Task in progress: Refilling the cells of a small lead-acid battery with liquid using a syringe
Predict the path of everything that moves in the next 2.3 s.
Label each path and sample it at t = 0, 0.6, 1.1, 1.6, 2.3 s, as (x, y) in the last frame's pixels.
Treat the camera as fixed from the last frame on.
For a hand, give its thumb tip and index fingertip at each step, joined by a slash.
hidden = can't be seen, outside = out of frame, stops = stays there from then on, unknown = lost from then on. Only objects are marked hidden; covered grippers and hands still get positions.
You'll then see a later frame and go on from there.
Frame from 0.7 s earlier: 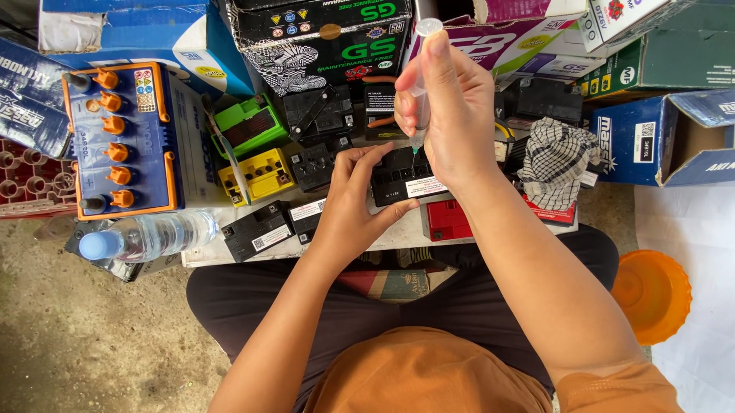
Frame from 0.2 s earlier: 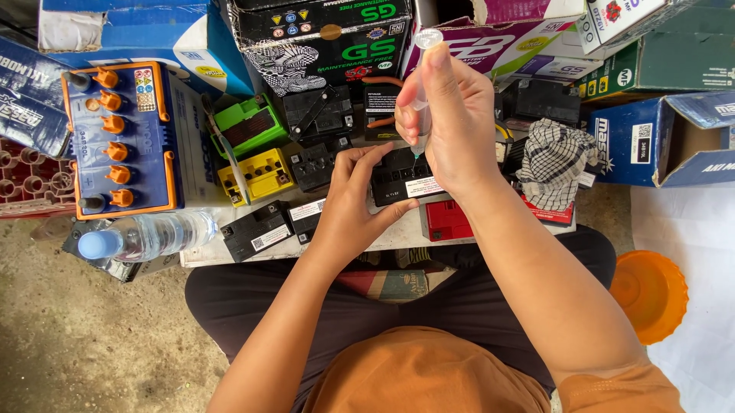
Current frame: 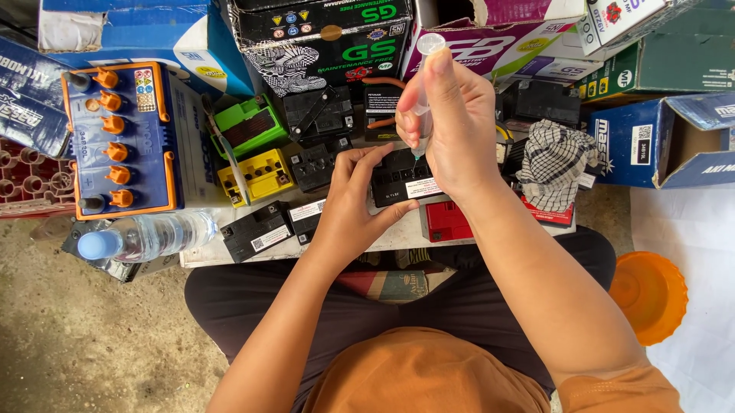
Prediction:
clear plastic syringe: (424, 98) (440, 95) (458, 99) (446, 108) (436, 111)
right hand: (439, 60)/(411, 111) (471, 61)/(426, 110) (501, 71)/(443, 112) (482, 77)/(436, 120) (461, 90)/(420, 116)

